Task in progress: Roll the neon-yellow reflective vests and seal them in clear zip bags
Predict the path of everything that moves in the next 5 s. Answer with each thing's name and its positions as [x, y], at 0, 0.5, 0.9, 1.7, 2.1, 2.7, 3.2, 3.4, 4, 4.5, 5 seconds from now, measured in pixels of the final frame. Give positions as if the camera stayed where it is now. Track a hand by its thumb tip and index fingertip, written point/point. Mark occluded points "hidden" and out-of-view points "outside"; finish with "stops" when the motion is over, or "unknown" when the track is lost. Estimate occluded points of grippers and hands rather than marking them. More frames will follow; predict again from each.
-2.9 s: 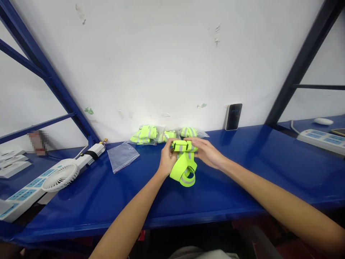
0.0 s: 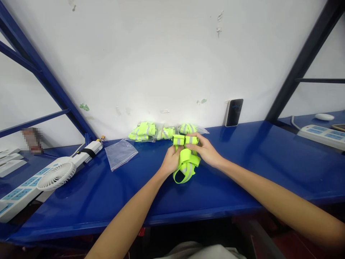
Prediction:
neon-yellow reflective vest: [186, 156] [188, 156] [192, 155] [197, 144] [207, 133] [206, 138] [202, 138] [204, 135] [210, 130] [200, 135] [198, 138]
left hand: [185, 145]/[187, 147] [186, 145]/[188, 146] [188, 145]/[191, 147] [191, 149]/[188, 153] [194, 150]/[195, 155] [199, 161]/[196, 155] [193, 151]/[193, 148] [191, 152]/[190, 149] [186, 142]/[182, 138] [189, 149]/[184, 140] [176, 152]/[185, 141]
right hand: [188, 144]/[187, 139] [189, 147]/[186, 134] [191, 144]/[188, 132] [199, 138]/[196, 127] [215, 122]/[219, 116] [211, 126]/[215, 120] [212, 125]/[217, 121] [215, 123]/[219, 117] [222, 121]/[225, 114] [216, 128]/[213, 118] [213, 133]/[207, 124]

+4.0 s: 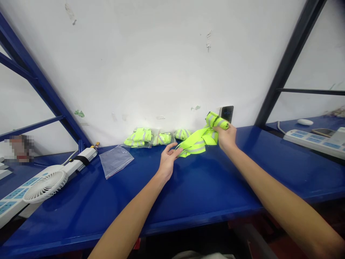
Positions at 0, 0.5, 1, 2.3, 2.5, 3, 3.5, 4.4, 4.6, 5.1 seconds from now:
neon-yellow reflective vest: [204, 136] [194, 140] [192, 143] [175, 162] [172, 167] [172, 171] [172, 175] [187, 151] [186, 157] [186, 155]
left hand: [181, 148]/[177, 144] [184, 154]/[179, 146] [172, 158]/[180, 147] [157, 138]/[153, 135] [157, 138]/[151, 131] [159, 142]/[158, 138] [165, 150]/[164, 145] [175, 149]/[173, 148] [183, 156]/[178, 147] [182, 156]/[178, 148]
right hand: [214, 127]/[217, 121] [209, 134]/[206, 124] [207, 138]/[200, 130] [184, 148]/[179, 161] [176, 157]/[177, 165] [172, 161]/[177, 169] [167, 174]/[168, 171] [183, 148]/[181, 141] [180, 153]/[178, 150] [181, 151]/[181, 141]

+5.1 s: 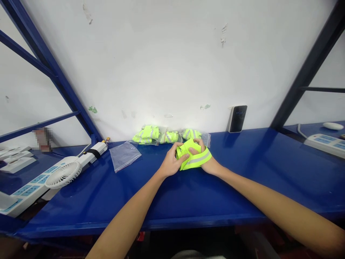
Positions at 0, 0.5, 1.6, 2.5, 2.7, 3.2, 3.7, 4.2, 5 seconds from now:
neon-yellow reflective vest: [193, 155] [193, 160] [192, 155] [197, 164] [198, 164] [196, 159] [182, 143] [181, 143] [182, 147]
left hand: [190, 156]/[186, 147] [192, 164]/[192, 142] [190, 162]/[188, 140] [194, 168]/[193, 142] [198, 169]/[198, 143] [187, 157]/[192, 151] [173, 140]/[173, 135] [170, 137]/[169, 131] [172, 139]/[171, 136]
right hand: [189, 150]/[189, 140] [191, 161]/[185, 152] [195, 150]/[190, 142] [203, 143]/[196, 142] [202, 145]/[196, 144] [196, 152]/[192, 150] [190, 150]/[192, 147] [191, 150]/[186, 149] [188, 144]/[183, 149]

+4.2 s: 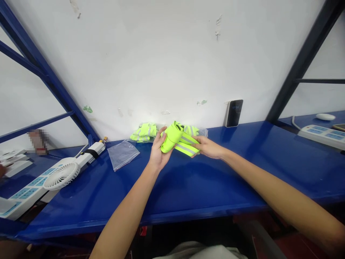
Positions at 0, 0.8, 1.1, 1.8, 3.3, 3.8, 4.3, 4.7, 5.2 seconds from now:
neon-yellow reflective vest: [178, 139] [180, 143] [180, 144] [180, 144] [186, 139] [186, 141] [185, 142] [178, 139] [177, 145]
left hand: [167, 133]/[166, 128] [169, 135]/[168, 133] [169, 135]/[168, 133] [170, 135]/[169, 133] [184, 143]/[171, 128] [186, 143]/[175, 131] [183, 143]/[175, 132] [174, 138]/[164, 129] [176, 145]/[169, 134]
right hand: [188, 145]/[183, 144] [185, 140]/[181, 145] [187, 139]/[183, 147] [183, 145]/[185, 153] [197, 139]/[194, 143] [188, 146]/[185, 146] [187, 147]/[188, 150] [184, 142]/[183, 135] [183, 158]/[179, 157]

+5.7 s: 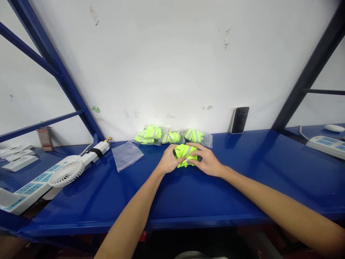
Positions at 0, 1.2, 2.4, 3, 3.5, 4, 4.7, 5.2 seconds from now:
neon-yellow reflective vest: [185, 155] [181, 144] [187, 146] [189, 155] [188, 156] [192, 156] [196, 150] [196, 149]
clear zip bag: [127, 155] [127, 155] [127, 155] [127, 155] [127, 155] [127, 155] [127, 155] [170, 160]
left hand: [186, 158]/[183, 148] [180, 142]/[177, 136] [186, 148]/[183, 141] [192, 161]/[187, 150] [192, 163]/[188, 154] [193, 162]/[189, 155] [154, 158]/[153, 146] [186, 163]/[187, 164]
right hand: [190, 161]/[188, 162] [193, 152]/[195, 147] [190, 158]/[195, 137] [189, 166]/[188, 147] [191, 166]/[189, 148] [191, 166]/[190, 141] [193, 157]/[194, 142] [193, 156]/[195, 139]

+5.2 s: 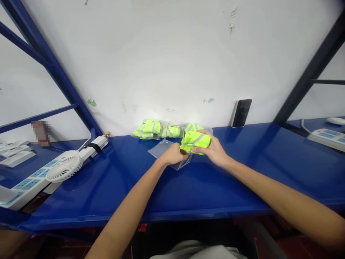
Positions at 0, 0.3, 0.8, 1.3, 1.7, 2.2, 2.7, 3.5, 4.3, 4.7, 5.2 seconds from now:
neon-yellow reflective vest: [196, 142] [198, 140] [194, 146] [191, 152] [192, 150] [192, 144] [195, 142] [191, 143] [186, 149] stops
clear zip bag: [169, 153] [171, 152] [166, 148] [165, 148] [166, 148] [175, 141] [180, 142] [180, 144] [183, 148] stops
left hand: [186, 156]/[186, 158] [184, 159]/[190, 154] [178, 148]/[179, 153] [182, 145]/[182, 148] [182, 145]/[183, 149] [188, 150]/[187, 139] [187, 147]/[182, 152] [189, 148]/[188, 152] [183, 153]/[184, 140] [187, 157]/[186, 143] [190, 155]/[189, 144]
right hand: [193, 149]/[195, 132] [194, 147]/[197, 132] [193, 154]/[190, 142] [200, 156]/[185, 148] [198, 156]/[185, 143] [195, 151]/[191, 138] [194, 150]/[193, 135] [191, 151]/[191, 136] [192, 154]/[184, 141] [190, 152]/[187, 148] [191, 150]/[189, 148]

